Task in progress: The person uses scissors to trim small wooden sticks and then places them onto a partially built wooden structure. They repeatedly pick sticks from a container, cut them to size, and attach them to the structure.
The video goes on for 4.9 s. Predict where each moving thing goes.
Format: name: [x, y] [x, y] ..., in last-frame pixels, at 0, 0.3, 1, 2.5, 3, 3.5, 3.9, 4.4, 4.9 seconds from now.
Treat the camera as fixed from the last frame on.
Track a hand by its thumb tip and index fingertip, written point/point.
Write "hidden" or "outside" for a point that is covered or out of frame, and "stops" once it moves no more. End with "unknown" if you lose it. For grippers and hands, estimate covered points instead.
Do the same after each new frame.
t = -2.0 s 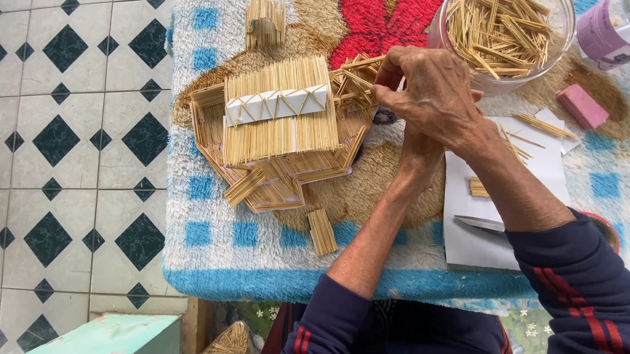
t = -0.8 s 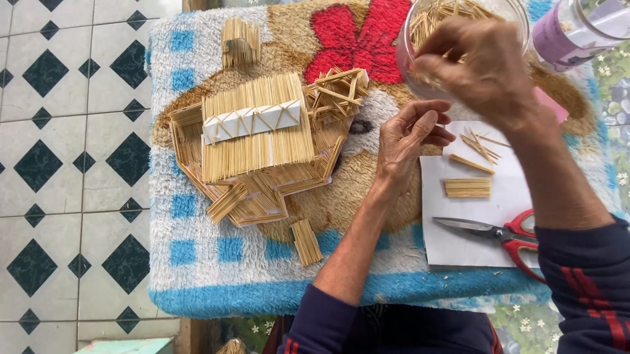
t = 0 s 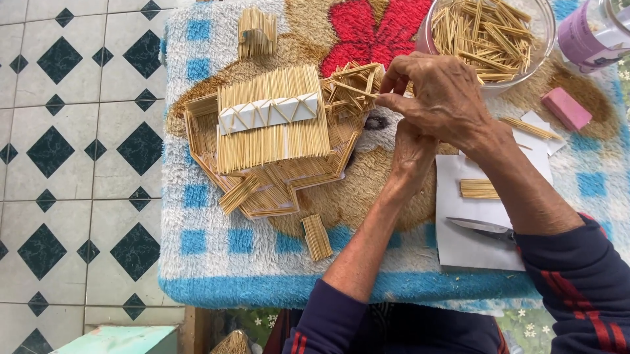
short wooden stick: hidden hidden hidden hidden hidden hidden [513, 27] [497, 114] [487, 98]
left hand: [441, 116]/[436, 139] [440, 115]/[447, 124] [438, 122]/[427, 131] [465, 112]/[475, 111] [469, 112]/[479, 106] [469, 112]/[481, 106] [459, 104]/[472, 101] [486, 122]/[481, 114] [473, 119]/[473, 113]
right hand: [378, 99]/[385, 92] [375, 100]/[386, 95] [385, 88]/[386, 88] [515, 42]/[514, 36] [506, 48]/[510, 55] outside [518, 23]/[523, 1] [507, 111]/[515, 100] [530, 73]/[543, 59]

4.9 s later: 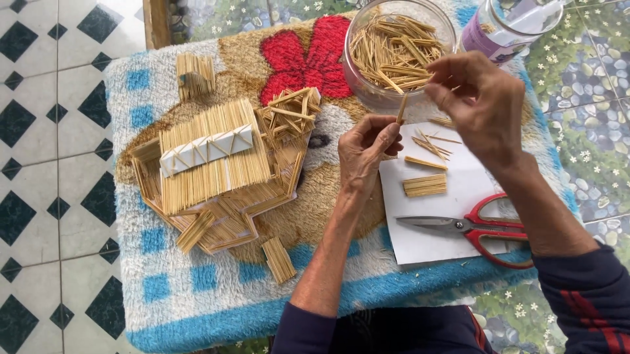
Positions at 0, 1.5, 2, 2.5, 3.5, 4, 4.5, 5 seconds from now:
short wooden stick: hidden hidden [410, 57] [405, 109] [398, 122] [396, 123] [401, 125] [401, 126]
right hand: [429, 82]/[435, 70] [414, 35]/[428, 35] [412, 73]/[408, 45] [412, 102]/[416, 92] [413, 139]/[413, 127] [407, 148]/[405, 116] [428, 40]/[426, 41] [393, 17]/[392, 18]

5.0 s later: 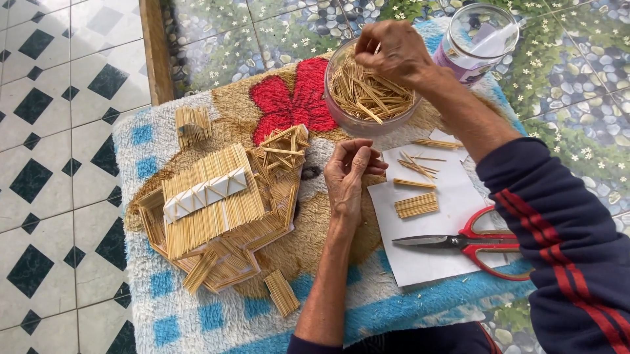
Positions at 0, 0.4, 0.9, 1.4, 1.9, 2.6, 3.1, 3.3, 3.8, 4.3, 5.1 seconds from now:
short wooden stick: hidden [368, 58] [359, 135] [368, 136] [373, 145] [378, 150] [372, 150] [370, 150] [363, 148] [358, 146] [381, 145]
left hand: [366, 149]/[369, 144] [364, 149]/[368, 145] [357, 148]/[359, 146] [369, 154]/[371, 146] [381, 153]/[375, 148] [383, 154]/[384, 151] [374, 154]/[375, 155] [375, 154]/[376, 154] [375, 154]/[376, 155] [359, 153]/[360, 144] [376, 157]/[381, 148]
right hand: [360, 55]/[359, 55] [366, 45]/[369, 31] [359, 127]/[362, 117] [371, 131]/[370, 127] [375, 146]/[375, 140] [380, 145]/[379, 142] [380, 144]/[373, 144] [380, 146]/[374, 146] [381, 147]/[378, 146] [419, 87]/[415, 89] [407, 136]/[407, 136]

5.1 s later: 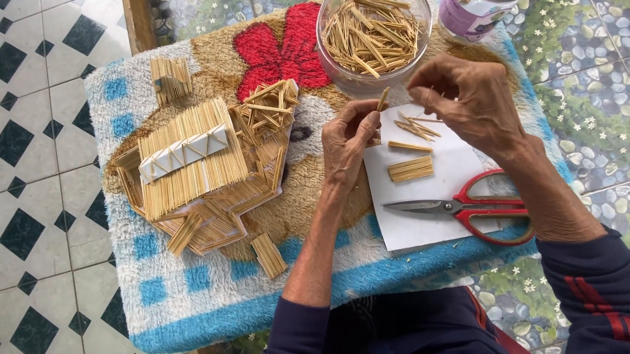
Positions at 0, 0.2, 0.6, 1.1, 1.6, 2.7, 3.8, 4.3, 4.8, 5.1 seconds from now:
short wooden stick: [382, 101] [392, 114] [384, 120] [373, 129] [304, 83] [265, 99] [265, 96] [262, 101] [245, 100] [243, 101]
left hand: [376, 115]/[382, 105] [389, 121]/[390, 114] [382, 120]/[376, 119] [368, 121]/[371, 128] [351, 116]/[373, 117] [363, 115]/[367, 118] [358, 118]/[365, 102] [356, 118]/[363, 103] [355, 118]/[363, 105] [351, 119]/[361, 106]
right hand: [412, 91]/[412, 91] [397, 110]/[394, 103] [386, 121]/[388, 114] [393, 160]/[349, 108] [314, 121]/[297, 60] [266, 128]/[257, 78] [256, 107]/[256, 90] [252, 113]/[249, 97] [239, 119]/[230, 92] [239, 114]/[234, 98]

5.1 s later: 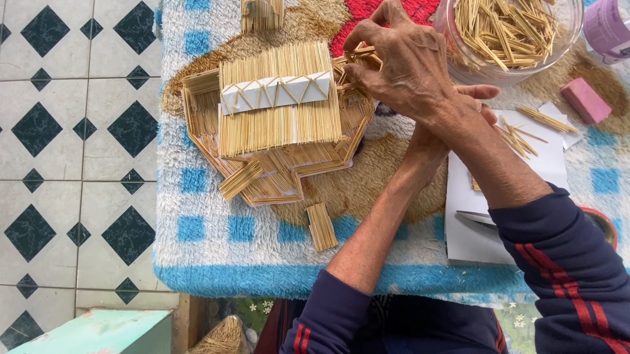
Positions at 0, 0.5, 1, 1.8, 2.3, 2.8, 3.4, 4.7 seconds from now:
short wooden stick: hidden hidden hidden hidden outside [422, 7] [428, 21] [511, 123]
left hand: [464, 109]/[480, 97] [467, 109]/[482, 100] [489, 101]/[500, 94] [499, 101]/[513, 92] [495, 101]/[510, 91] [485, 101]/[497, 91] [472, 89]/[494, 91] [505, 116]/[498, 123]
right hand: [349, 66]/[351, 46] [350, 54]/[355, 37] outside outside outside [445, 10]/outside [446, 38]/[443, 28] [498, 154]/[514, 92]

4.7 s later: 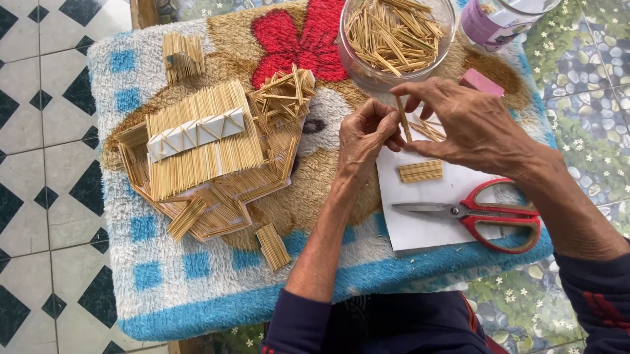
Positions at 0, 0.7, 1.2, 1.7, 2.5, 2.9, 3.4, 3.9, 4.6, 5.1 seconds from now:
short wooden stick: [405, 119] [270, 87] [265, 90] [266, 90] [270, 90] [270, 90] [270, 97] [268, 97] [261, 98] [262, 98]
left hand: [398, 114]/[395, 121] [382, 128]/[392, 134] [382, 125]/[401, 110] [389, 123]/[398, 109] [381, 120]/[385, 121] [389, 117]/[395, 117] [382, 126]/[393, 139] [377, 128]/[388, 144] [378, 131]/[392, 149] [376, 133]/[387, 147]
right hand: [399, 148]/[395, 94] [265, 120]/[263, 63] [260, 120]/[257, 64] [261, 120]/[256, 65] [288, 109]/[284, 45] [320, 72]/[319, 61] [274, 88]/[264, 86] [273, 86]/[259, 92] [263, 85]/[258, 88] [272, 86]/[264, 79]

